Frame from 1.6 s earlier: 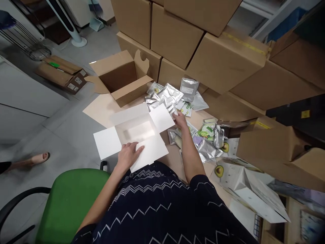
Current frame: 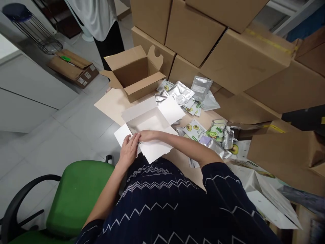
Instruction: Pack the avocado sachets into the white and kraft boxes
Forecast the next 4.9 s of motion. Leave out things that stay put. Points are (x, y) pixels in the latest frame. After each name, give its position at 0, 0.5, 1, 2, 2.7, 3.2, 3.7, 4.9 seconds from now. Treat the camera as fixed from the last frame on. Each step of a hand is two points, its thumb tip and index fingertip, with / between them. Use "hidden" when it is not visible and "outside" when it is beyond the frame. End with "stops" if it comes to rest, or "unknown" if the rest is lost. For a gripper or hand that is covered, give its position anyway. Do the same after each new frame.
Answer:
silver foil sachet: (181, 93) (181, 93) (181, 93) (181, 93) (181, 93) (181, 94) (167, 105) (139, 129)
left hand: (134, 146)/(139, 134) (132, 148)/(139, 143) (137, 150)/(144, 145) (140, 146)/(143, 138) (139, 145)/(143, 136) (139, 145)/(143, 137) (140, 145)/(144, 137) (142, 145)/(148, 134)
right hand: (137, 141)/(139, 142) (187, 101)/(186, 103) unknown

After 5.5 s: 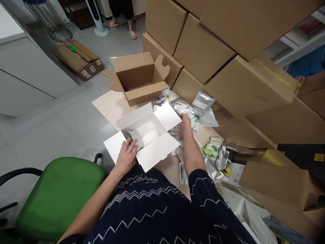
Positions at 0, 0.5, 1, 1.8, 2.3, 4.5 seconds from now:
silver foil sachet: (181, 109) (178, 108) (139, 136) (134, 136) (135, 135) hidden
silver sachet with white label: (203, 104) (203, 104) (203, 104) (201, 104) (201, 98) (145, 132)
left hand: (133, 154)/(138, 147) (133, 153)/(139, 145) (133, 154)/(138, 140) (133, 154)/(140, 139) (133, 153)/(139, 140) (137, 152)/(143, 137)
right hand: (182, 110)/(184, 113) (189, 121)/(196, 125) (145, 140)/(147, 141) (208, 104)/(212, 103) (205, 102)/(206, 104) (180, 118)/(179, 120)

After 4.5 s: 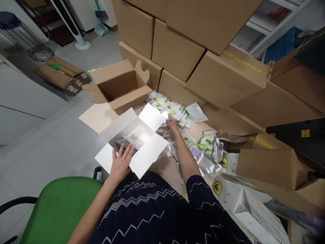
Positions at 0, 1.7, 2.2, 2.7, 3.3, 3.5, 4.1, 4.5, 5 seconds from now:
silver foil sachet: hidden (163, 127) (163, 127) (193, 113) (136, 137) (134, 140) (132, 138) hidden hidden
flat silver foil sachet: (196, 113) (196, 113) (196, 113) (196, 113) (196, 113) (196, 113) (196, 113) (196, 113) (189, 102)
right hand: (169, 119)/(168, 120) (162, 111)/(163, 116) (168, 115)/(166, 116) (205, 110)/(203, 110) (137, 132)/(136, 134) (135, 137)/(135, 141) (163, 120)/(165, 119) (167, 121)/(167, 119) (203, 106)/(199, 105)

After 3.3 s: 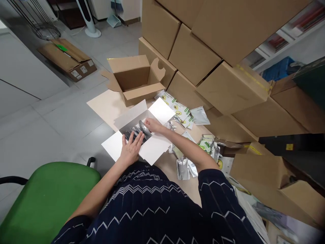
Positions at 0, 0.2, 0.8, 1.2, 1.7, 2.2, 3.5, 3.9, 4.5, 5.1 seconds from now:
flat silver foil sachet: (200, 116) (200, 116) (200, 116) (200, 116) (197, 104) (146, 123) (140, 130) (140, 130) hidden hidden
silver sachet with white label: hidden hidden hidden hidden hidden hidden hidden hidden (187, 132) (206, 105)
silver foil sachet: hidden hidden hidden hidden hidden hidden hidden (169, 122) (180, 118) (180, 118)
left hand: (135, 151)/(143, 134) (136, 150)/(144, 133) (141, 148)/(146, 133) (141, 148)/(144, 134) (141, 149)/(146, 134) (137, 150)/(146, 134) (143, 149)/(146, 135) (143, 148)/(147, 134) (142, 147)/(149, 132) (141, 147)/(148, 134)
right hand: (146, 124)/(145, 126) (144, 129)/(144, 132) (169, 118)/(171, 117) (172, 120)/(171, 118) (214, 108)/(209, 107) (153, 124)/(150, 122) (165, 110)/(163, 107) (170, 113)/(167, 114) (197, 125)/(197, 128) (213, 115)/(206, 113)

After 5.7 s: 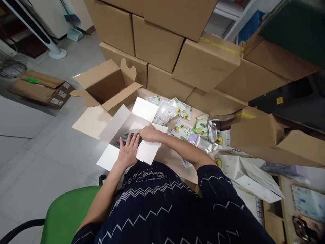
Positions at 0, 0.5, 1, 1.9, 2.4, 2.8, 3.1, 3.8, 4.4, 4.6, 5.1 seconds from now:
silver foil sachet: (161, 128) (161, 128) (152, 129) (136, 130) (136, 127) (138, 127) (138, 127) hidden hidden hidden hidden
left hand: (136, 153)/(139, 135) (138, 151)/(141, 136) (138, 150)/(142, 134) (136, 154)/(142, 136) (136, 151)/(142, 135) (135, 154)/(141, 137) (142, 156)/(145, 142) (130, 153)/(131, 152) (108, 167)/(104, 170) (121, 165)/(109, 159) (147, 166)/(138, 146)
right hand: (141, 136)/(141, 138) (167, 123)/(169, 122) unknown

